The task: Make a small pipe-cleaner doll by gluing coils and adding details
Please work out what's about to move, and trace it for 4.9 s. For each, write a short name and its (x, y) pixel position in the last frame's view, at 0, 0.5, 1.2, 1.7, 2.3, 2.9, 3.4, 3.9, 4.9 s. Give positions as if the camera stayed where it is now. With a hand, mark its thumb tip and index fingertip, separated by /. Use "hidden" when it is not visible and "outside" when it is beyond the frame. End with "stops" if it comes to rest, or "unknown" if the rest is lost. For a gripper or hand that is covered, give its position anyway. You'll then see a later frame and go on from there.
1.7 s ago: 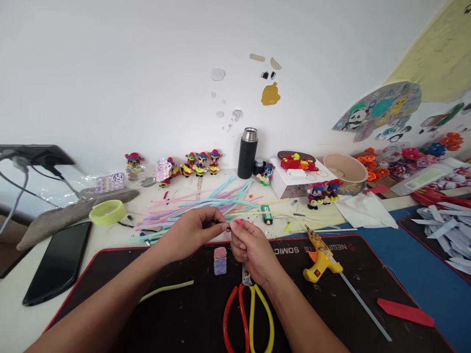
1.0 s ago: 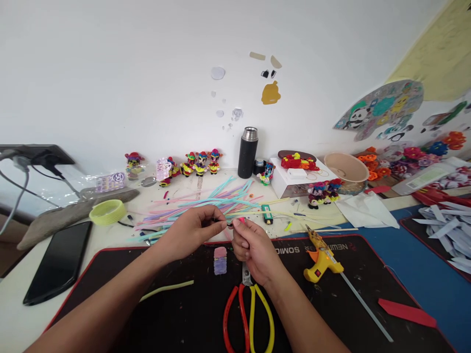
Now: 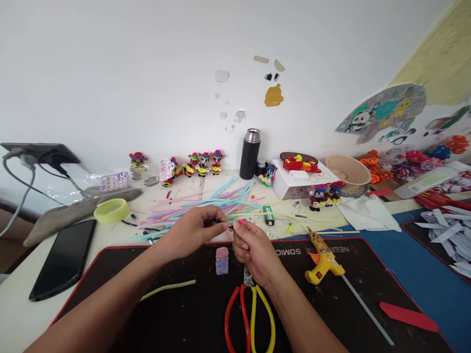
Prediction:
pink-red lighter: (241, 224) (194, 306) (198, 305) stops
red and yellow scissors: (249, 292) (249, 292) (249, 292) (237, 300) (244, 301) (238, 284) (231, 277) (232, 286) (216, 286)
tiny black pipe-cleaner piece: (230, 227) (218, 210) (220, 217) (225, 224) (237, 244) (239, 242) (238, 239) (227, 216) (229, 230)
left hand: (231, 224)/(225, 231) (219, 211)/(212, 217) (218, 217)/(214, 222) (225, 225)/(220, 229) (235, 243)/(232, 246) (244, 238)/(238, 246) (242, 237)/(236, 243) (225, 216)/(221, 224) (229, 230)/(226, 232)
right hand: (234, 220)/(235, 232) (177, 323)/(176, 322) (203, 308)/(208, 293) (245, 333)/(243, 314) (253, 334)/(255, 317) (262, 302)/(252, 289) (255, 261)/(234, 255) (269, 283)/(232, 263) (225, 264)/(222, 269)

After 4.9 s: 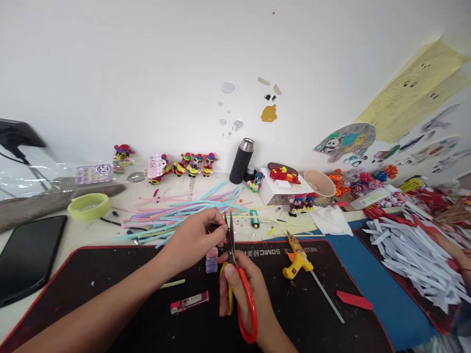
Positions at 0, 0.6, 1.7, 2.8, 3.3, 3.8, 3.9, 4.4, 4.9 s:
red and yellow scissors: (235, 273) (236, 272) (237, 273) (241, 279) (251, 277) (254, 276) (253, 276) (258, 279) (257, 293)
tiny black pipe-cleaner piece: (227, 230) (228, 231) (229, 232) (234, 239) (243, 235) (245, 237) (245, 237) hidden hidden
left hand: (228, 231)/(224, 232) (226, 231)/(224, 231) (228, 232)/(225, 234) (235, 239)/(229, 241) (240, 240)/(241, 243) (242, 240)/(243, 243) (243, 241)/(243, 243) (240, 231)/(238, 233) (220, 231)/(213, 236)
right hand: (225, 260)/(217, 266) (225, 261)/(217, 266) (224, 263)/(216, 267) (228, 265)/(225, 279) (243, 265)/(238, 273) (245, 264)/(240, 271) (245, 266)/(239, 272) (256, 264)/(242, 274) (244, 297)/(251, 291)

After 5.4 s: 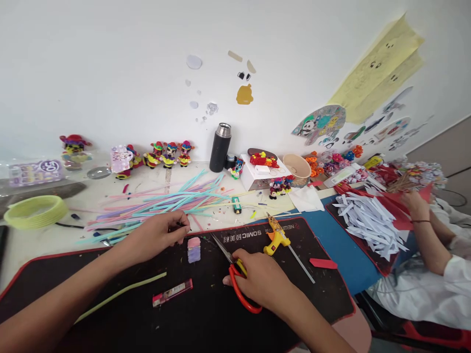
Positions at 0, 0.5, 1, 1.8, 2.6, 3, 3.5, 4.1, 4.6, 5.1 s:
red and yellow scissors: (235, 269) (228, 272) (217, 291) stops
tiny black pipe-cleaner piece: hidden hidden (231, 238) (218, 240) (201, 246) (202, 248) (203, 253) stops
left hand: (191, 229)/(186, 235) (188, 235)/(178, 243) (181, 237)/(173, 245) (188, 243)/(191, 239) (204, 242)/(197, 257) (204, 244)/(194, 258) (205, 248)/(194, 263) (204, 252)/(194, 261) (206, 247)/(195, 263) (208, 251)/(196, 268)
right hand: (226, 277)/(233, 260) (235, 275)/(234, 264) (234, 236)/(233, 233) (220, 238)/(221, 242) (205, 246)/(203, 251) (207, 246)/(204, 252) (206, 251)/(205, 255) (206, 255)/(204, 259) (211, 251)/(208, 254) (206, 256)/(203, 258)

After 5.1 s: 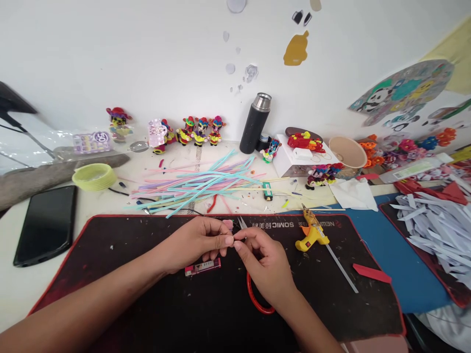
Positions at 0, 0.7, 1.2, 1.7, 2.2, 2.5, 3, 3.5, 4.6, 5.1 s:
tiny black pipe-cleaner piece: (234, 241) (236, 240) (235, 242) (234, 244) (235, 244) (238, 240) (235, 244) (235, 242) (245, 209) (246, 208)
left hand: (241, 239)/(226, 252) (242, 241)/(231, 247) (241, 243)/(230, 250) (242, 245)/(231, 251) (244, 244)/(232, 251) (240, 239)/(228, 249) (239, 245)/(231, 250) (239, 243)/(224, 255) (212, 206)/(210, 212) (212, 205)/(211, 211)
right hand: (237, 242)/(233, 244) (240, 240)/(236, 241) (236, 237)/(235, 241) (234, 241)/(237, 243) (236, 240)/(237, 243) (242, 237)/(242, 242) (237, 244)/(236, 246) (240, 243)/(237, 244) (248, 211)/(246, 210) (249, 209)/(246, 209)

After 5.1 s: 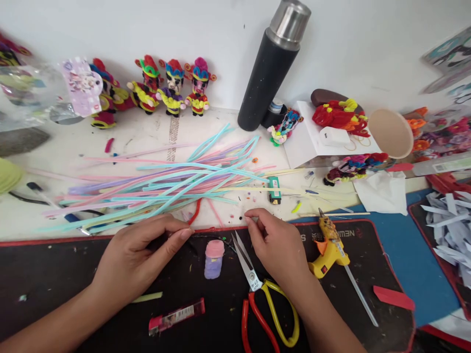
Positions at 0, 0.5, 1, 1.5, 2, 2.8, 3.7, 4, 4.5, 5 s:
tiny black pipe-cleaner piece: (244, 218) (246, 217) (266, 251) (278, 313) (259, 307) (232, 316) (238, 329) (239, 329) (231, 314) (234, 315)
short black pipe cleaner: (192, 248) (192, 248) (192, 248) (192, 248) (192, 254) (214, 322) (223, 331) (230, 337) (229, 321) (228, 312)
left hand: (190, 230)/(190, 236) (190, 227)/(189, 235) (183, 222)/(190, 219) (188, 231)/(192, 229) (189, 252)/(197, 248) (213, 342)/(214, 312) outside/(231, 301) outside/(225, 341) (234, 328)/(213, 339) (231, 333)/(227, 318)
right hand: (249, 220)/(245, 218) (251, 220)/(246, 218) (275, 251)/(267, 257) (283, 307)/(280, 329) (262, 309)/(270, 337) (239, 321)/(235, 323) (242, 333)/(241, 331) (243, 332)/(246, 335) (235, 321)/(235, 328) (239, 319)/(240, 324)

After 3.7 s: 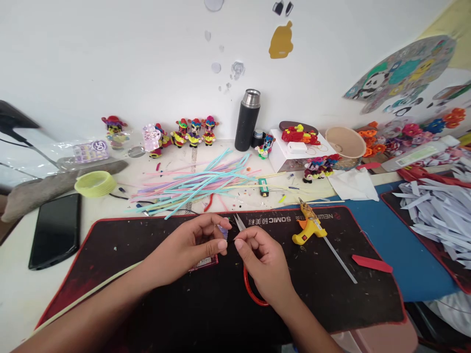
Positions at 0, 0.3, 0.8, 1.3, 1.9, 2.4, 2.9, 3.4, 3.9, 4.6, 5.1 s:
tiny black pipe-cleaner piece: (234, 241) (235, 242) (232, 245) (234, 247) (233, 244) (228, 236) (226, 229) (224, 229) (225, 229) stops
short black pipe cleaner: (226, 240) (230, 245) (230, 242) (229, 241) (229, 234) (226, 231) (222, 227) (222, 227) (222, 227) (225, 230) (227, 227)
left hand: (231, 241)/(230, 231) (234, 248)/(228, 251) (232, 239)/(221, 251) (231, 243)/(230, 245) (234, 234)/(224, 241) (229, 227)/(219, 234) (223, 219)/(213, 226) (224, 219)/(215, 228) (226, 221)/(217, 229) (224, 233)/(221, 240) (231, 227)/(220, 234)
right hand: (235, 239)/(237, 247) (237, 242)/(239, 248) (234, 249)/(234, 253) (237, 248)/(238, 252) (236, 242)/(236, 249) (230, 235)/(232, 241) (229, 229)/(231, 234) (226, 227)/(226, 232) (226, 227)/(228, 233) (228, 239)/(229, 242) (230, 230)/(230, 237)

